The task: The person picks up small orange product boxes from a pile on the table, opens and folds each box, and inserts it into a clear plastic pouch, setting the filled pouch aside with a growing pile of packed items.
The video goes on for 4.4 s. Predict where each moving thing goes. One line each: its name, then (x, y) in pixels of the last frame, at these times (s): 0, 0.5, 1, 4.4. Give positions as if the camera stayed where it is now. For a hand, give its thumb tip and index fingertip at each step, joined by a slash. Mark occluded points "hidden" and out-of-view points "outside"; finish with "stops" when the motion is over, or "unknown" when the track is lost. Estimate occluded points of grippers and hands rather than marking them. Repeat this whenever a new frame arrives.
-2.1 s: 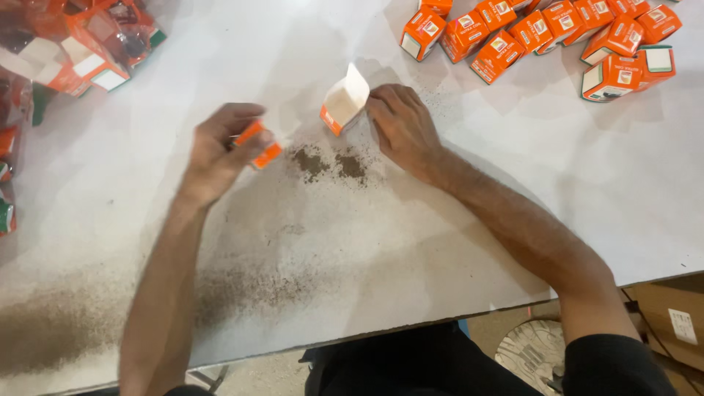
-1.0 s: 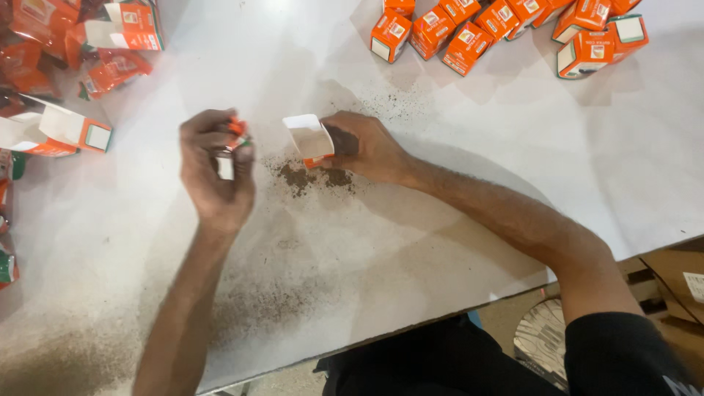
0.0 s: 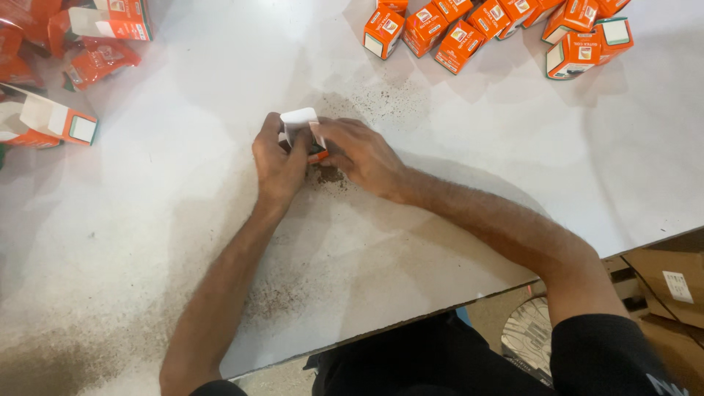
left hand: (303, 127)/(299, 127) (304, 133)/(308, 132) (313, 152)/(308, 143) outside/(16, 32)
right hand: (330, 159)/(317, 124) (324, 162)/(314, 137) (327, 158)/(334, 130) outside

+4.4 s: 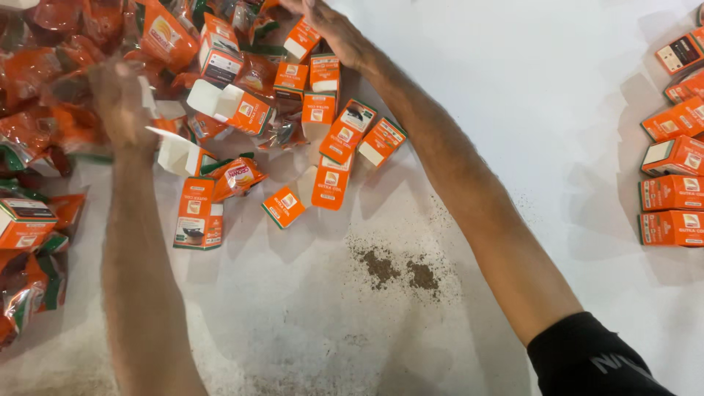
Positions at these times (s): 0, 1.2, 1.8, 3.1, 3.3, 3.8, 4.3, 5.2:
small orange carton: hidden (402, 221) (406, 238) (406, 234) (404, 233) (410, 242) (468, 188) hidden
orange plastic pouch: hidden hidden (357, 196) (401, 238) hidden hidden hidden hidden
left hand: (123, 45)/(135, 45) (395, 262)/(397, 221) (348, 216)/(350, 194) (391, 232)/(401, 227) (395, 226)/(392, 224) (411, 257)/(407, 240) (398, 219)/(403, 199) (340, 72)/(323, 64)
right hand: outside (386, 262)/(387, 204) (415, 261)/(419, 221) (416, 259)/(415, 230) (415, 263)/(412, 237) (416, 259)/(428, 231) (454, 221)/(459, 201) (445, 224)/(458, 178)

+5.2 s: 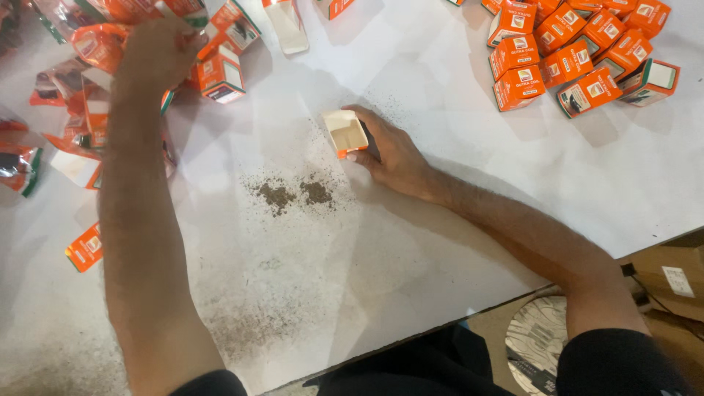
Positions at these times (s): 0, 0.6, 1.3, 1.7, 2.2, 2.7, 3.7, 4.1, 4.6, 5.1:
small orange carton: (348, 134) (334, 161) (326, 159) (321, 158) (324, 162) (330, 167) (447, 25) stops
orange plastic pouch: (185, 24) (281, 158) (327, 158) (321, 158) hidden hidden hidden hidden hidden hidden
small orange carton: hidden (249, 54) (249, 54) (249, 54) (249, 54) (249, 54) (325, 103) (317, 174) (312, 225) (347, 177)
orange plastic pouch: hidden (137, 56) (137, 56) (137, 56) (137, 56) (137, 56) (137, 56) (124, 47) (167, 63) (336, 177)
left hand: (212, 34)/(196, 31) (289, 161)/(274, 159) (322, 162)/(321, 154) (319, 154)/(320, 144) (313, 149)/(316, 140) (324, 175)/(324, 163) (332, 112)/(344, 100) (173, 50)/(122, 3) (183, 67)/(165, 59) (344, 188)/(335, 172)
right hand: (351, 156)/(347, 107) (335, 184)/(330, 139) (335, 185)/(328, 141) (339, 182)/(331, 144) (334, 181)/(330, 156) (333, 180)/(332, 153) (353, 132)/(364, 86) (345, 175)/(324, 147) (329, 241)/(305, 191) (333, 183)/(327, 147)

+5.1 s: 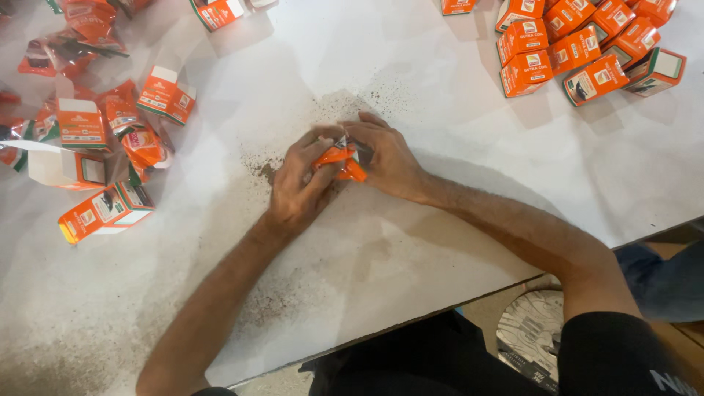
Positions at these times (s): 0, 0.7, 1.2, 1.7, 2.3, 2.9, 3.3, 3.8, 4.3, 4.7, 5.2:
small orange carton: (350, 161) (324, 145) (325, 147) (332, 153) (329, 145) (409, 29) stops
orange plastic pouch: (339, 161) (323, 147) (322, 151) hidden hidden hidden hidden hidden hidden hidden hidden
small orange carton: (167, 96) (167, 96) (167, 96) (167, 96) (167, 96) (333, 136) (323, 149) (336, 156) (325, 152) stops
orange plastic pouch: (145, 148) (145, 148) (145, 148) (145, 148) (145, 148) (145, 148) (213, 153) (330, 167) (325, 156) (315, 155) hidden
left hand: (345, 174)/(337, 156) (319, 145)/(306, 126) (300, 149)/(310, 146) (333, 166)/(331, 145) (333, 175)/(329, 158) (313, 175)/(306, 143) (216, 179)/(210, 147) (322, 169)/(316, 160) (325, 152)/(313, 156) (317, 143)/(320, 137) (320, 146)/(318, 145)
right hand: (334, 169)/(329, 131) (337, 174)/(336, 122) (342, 171)/(331, 140) (342, 163)/(347, 137) (344, 169)/(334, 154) (333, 164)/(330, 114) (331, 171)/(324, 123) (334, 175)/(326, 137) (335, 174)/(318, 137) (331, 178)/(327, 141) (331, 175)/(334, 148)

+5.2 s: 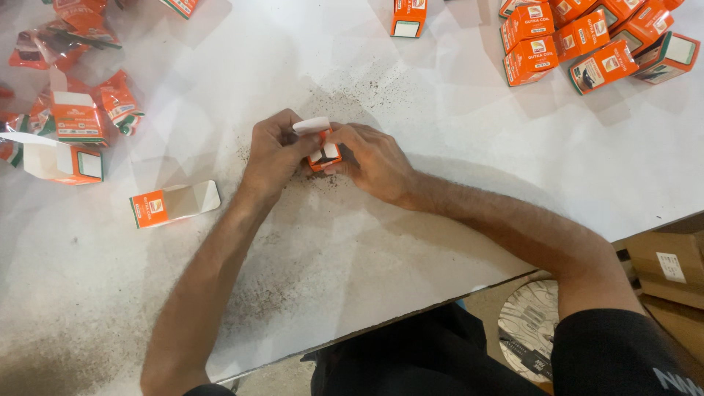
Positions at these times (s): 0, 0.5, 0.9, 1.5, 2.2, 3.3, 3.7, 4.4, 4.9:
small orange carton: (320, 146) (323, 149) (318, 150) (368, 51) stops
small orange carton: (168, 205) (168, 205) (168, 205) (326, 129) (313, 152) (306, 146) (309, 151) (317, 157) (316, 153)
orange plastic pouch: (119, 102) (119, 102) (119, 102) (119, 102) (267, 152) (304, 151) (309, 158) hidden hidden
left hand: (319, 138)/(317, 137) (326, 159)/(321, 144) (323, 177)/(324, 152) (292, 171)/(280, 134) (261, 166)/(264, 143) (309, 136)/(311, 131) (294, 143)/(305, 144) (322, 174)/(314, 153) (320, 183)/(312, 168)
right hand: (330, 167)/(333, 140) (334, 164)/(338, 131) (334, 168)/(323, 149) (319, 181)/(326, 116) (326, 176)/(323, 130) (327, 175)/(318, 138) (326, 175)/(312, 146) (336, 169)/(331, 139) (326, 171)/(315, 153)

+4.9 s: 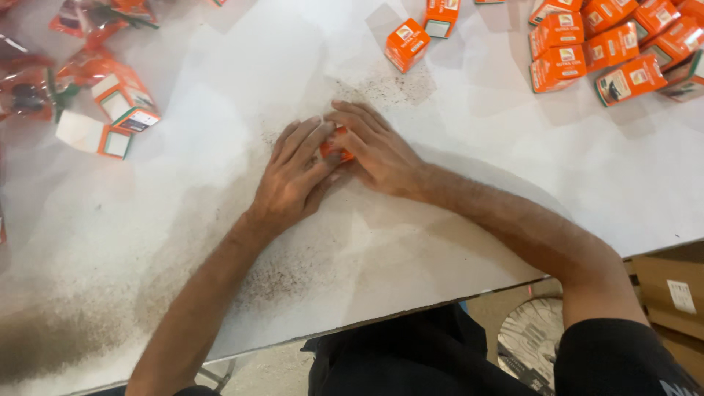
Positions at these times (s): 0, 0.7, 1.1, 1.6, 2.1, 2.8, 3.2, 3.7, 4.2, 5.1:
small orange carton: (338, 144) (407, 42) stops
small orange carton: (125, 101) (327, 118) (318, 132) (359, 154) (346, 142) (336, 141) (343, 148) (343, 144) (369, 65) outside
orange plastic pouch: (86, 68) (86, 68) (165, 78) (346, 148) (350, 147) (340, 146) hidden hidden hidden hidden
small orange carton: outside outside outside outside outside outside outside outside outside (305, 73)
orange plastic pouch: (83, 20) (83, 20) (83, 20) (83, 20) (83, 20) (83, 20) (83, 20) (83, 20) (83, 20) (133, 34)
left hand: (338, 175)/(332, 159) (285, 141)/(276, 92) (169, 105)/(163, 78) (335, 162)/(339, 162) (337, 154)/(338, 140) (315, 140)/(330, 135) (346, 169)/(341, 136) (344, 162)/(335, 148) (280, 107)/(265, 84) (146, 42)/(117, 17)
right hand: (344, 164)/(337, 145) (324, 120)/(326, 80) (326, 162)/(329, 100) (357, 159)/(340, 128) (347, 176)/(344, 128) (346, 168)/(339, 132) (345, 166)/(351, 133) (346, 165)/(354, 134) (372, 80)/(363, 38) (327, 133)/(321, 85)

